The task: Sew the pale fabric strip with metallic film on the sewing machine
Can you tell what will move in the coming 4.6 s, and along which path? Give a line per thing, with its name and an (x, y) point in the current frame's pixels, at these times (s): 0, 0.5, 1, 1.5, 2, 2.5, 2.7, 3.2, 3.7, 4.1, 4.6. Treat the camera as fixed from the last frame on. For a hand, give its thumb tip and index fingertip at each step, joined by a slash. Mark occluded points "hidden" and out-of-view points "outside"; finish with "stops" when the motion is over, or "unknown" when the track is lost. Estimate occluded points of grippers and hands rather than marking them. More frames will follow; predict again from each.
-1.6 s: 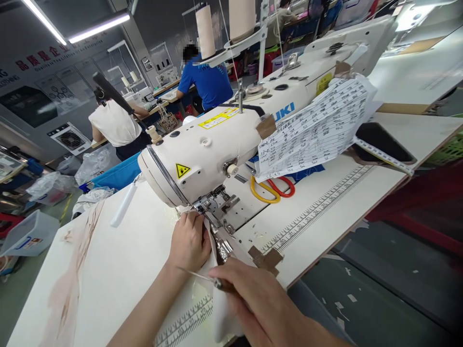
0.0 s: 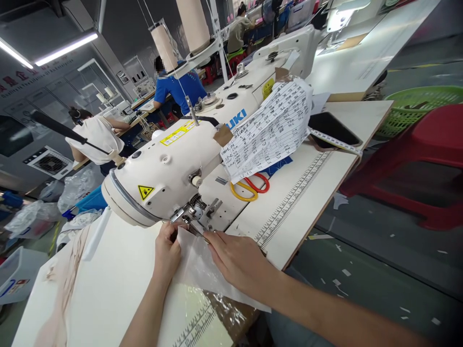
pale sheer fabric piece: (201, 265) (200, 262) (200, 264) (199, 262) (215, 285) (222, 286) (222, 286) (223, 284) (223, 279) (220, 275) (211, 267)
wooden-handled awl: (207, 240) hidden hidden hidden (237, 281) (247, 291) (251, 295) (244, 288) (239, 283) (232, 278) (219, 264)
left hand: (183, 229)/(187, 229) (183, 230)/(186, 229) (185, 229)/(186, 226) (183, 230)/(186, 230) (181, 242)/(195, 234) (189, 252)/(197, 233) (190, 252)/(196, 232) (198, 255)/(200, 232) (203, 260)/(204, 237) (201, 259)/(202, 236) (190, 248)/(192, 229)
right hand: (215, 246)/(206, 238) (216, 247)/(207, 240) (214, 246)/(205, 237) (213, 246)/(205, 239) (252, 286)/(233, 282) unknown

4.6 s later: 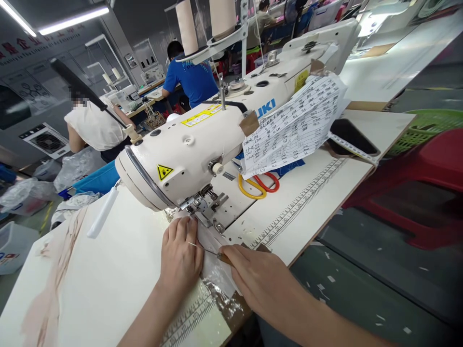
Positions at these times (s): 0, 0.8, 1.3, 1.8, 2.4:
pale sheer fabric piece: (213, 258) (219, 252) (217, 246) stops
wooden-handled awl: (221, 256) (239, 258) (244, 250) (244, 249) (232, 244)
left hand: (193, 237)/(197, 219) (207, 248)/(208, 229) (206, 251)/(208, 231) (207, 251)/(209, 230) (202, 242)/(202, 223)
right hand: (241, 267)/(223, 262) (254, 265)/(239, 270) (254, 255)/(241, 252) (255, 254)/(240, 249) (240, 254)/(225, 248)

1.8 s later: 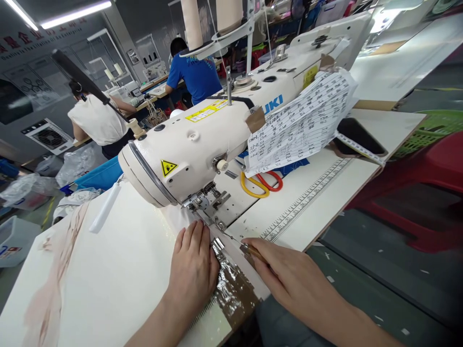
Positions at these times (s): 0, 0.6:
wooden-handled awl: (246, 248) (234, 242)
left hand: (208, 249)/(210, 227) (203, 240)/(204, 221)
right hand: (257, 252)/(242, 248) (242, 252)/(227, 246)

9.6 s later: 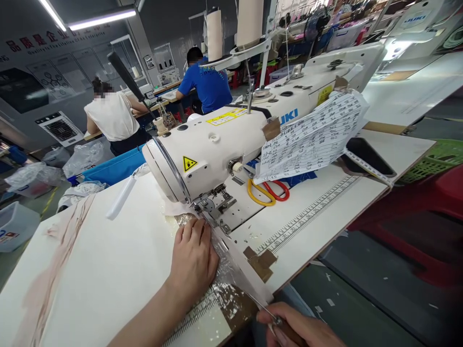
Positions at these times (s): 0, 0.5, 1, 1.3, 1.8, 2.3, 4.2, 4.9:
pale sheer fabric piece: (235, 262) (239, 269) (227, 258) (223, 252) (218, 249) (216, 247) (247, 271) (254, 289)
wooden-handled awl: hidden hidden (262, 310) (225, 235) (217, 231) hidden hidden (273, 288)
left hand: (208, 244)/(212, 227) (200, 232)/(206, 220) (197, 216)/(199, 217) (196, 216)/(196, 219) (196, 217)/(196, 216) (194, 219)/(195, 215) (195, 234)/(209, 221) (195, 236)/(208, 221)

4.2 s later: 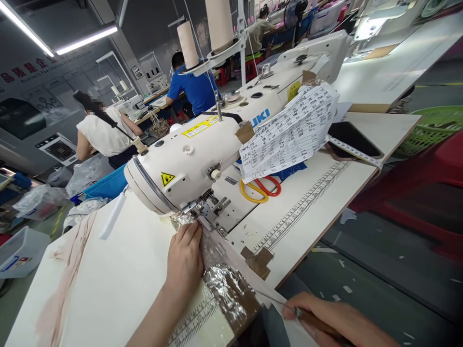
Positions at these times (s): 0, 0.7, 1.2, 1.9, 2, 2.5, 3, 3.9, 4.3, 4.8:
pale sheer fabric piece: (246, 273) (252, 290) (247, 292) (232, 284) (231, 284) (228, 282) (216, 279) (210, 264) stops
wooden-handled awl: hidden (268, 287) (249, 268) (232, 251) (231, 250) (224, 244) (219, 254) (217, 239) (215, 237) hidden
left hand: (192, 241)/(205, 226) (193, 243)/(205, 226) (191, 239)/(207, 229) (188, 236)/(202, 226) (189, 238)/(202, 228) (193, 242)/(202, 229) (193, 239)/(200, 223) (190, 228)/(195, 227) (189, 229)/(194, 227) (189, 232)/(195, 227)

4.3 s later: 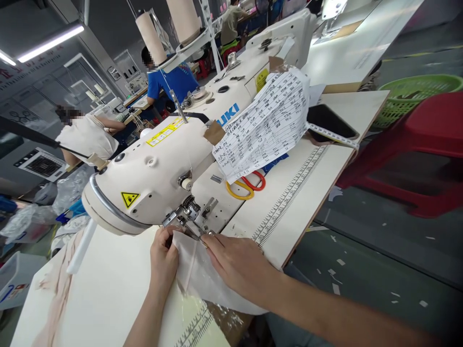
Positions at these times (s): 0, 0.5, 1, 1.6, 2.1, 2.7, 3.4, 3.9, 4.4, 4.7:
pale sheer fabric piece: (200, 270) (199, 270) (197, 269) (197, 270) (197, 270) (202, 273) (198, 271) (209, 289) (220, 293) (222, 293)
wooden-handled awl: (203, 242) hidden hidden hidden hidden hidden hidden (219, 260) (249, 297) (251, 294)
left hand: (177, 237)/(182, 234) (177, 241)/(183, 234) (177, 240)/(182, 232) (177, 240)/(182, 233) (177, 241)/(181, 232) (179, 240)/(182, 230) (177, 238)/(181, 234) (176, 246)/(191, 236) (188, 257)/(196, 234) (184, 260)/(194, 235)
right hand: (213, 250)/(205, 245) (213, 250)/(203, 245) (213, 251)/(205, 246) (213, 251)/(206, 246) (214, 251)/(205, 245) (215, 252)/(204, 244) (214, 249)/(207, 246) (233, 270)/(219, 263) (269, 297)/(244, 295) (266, 293)/(242, 293)

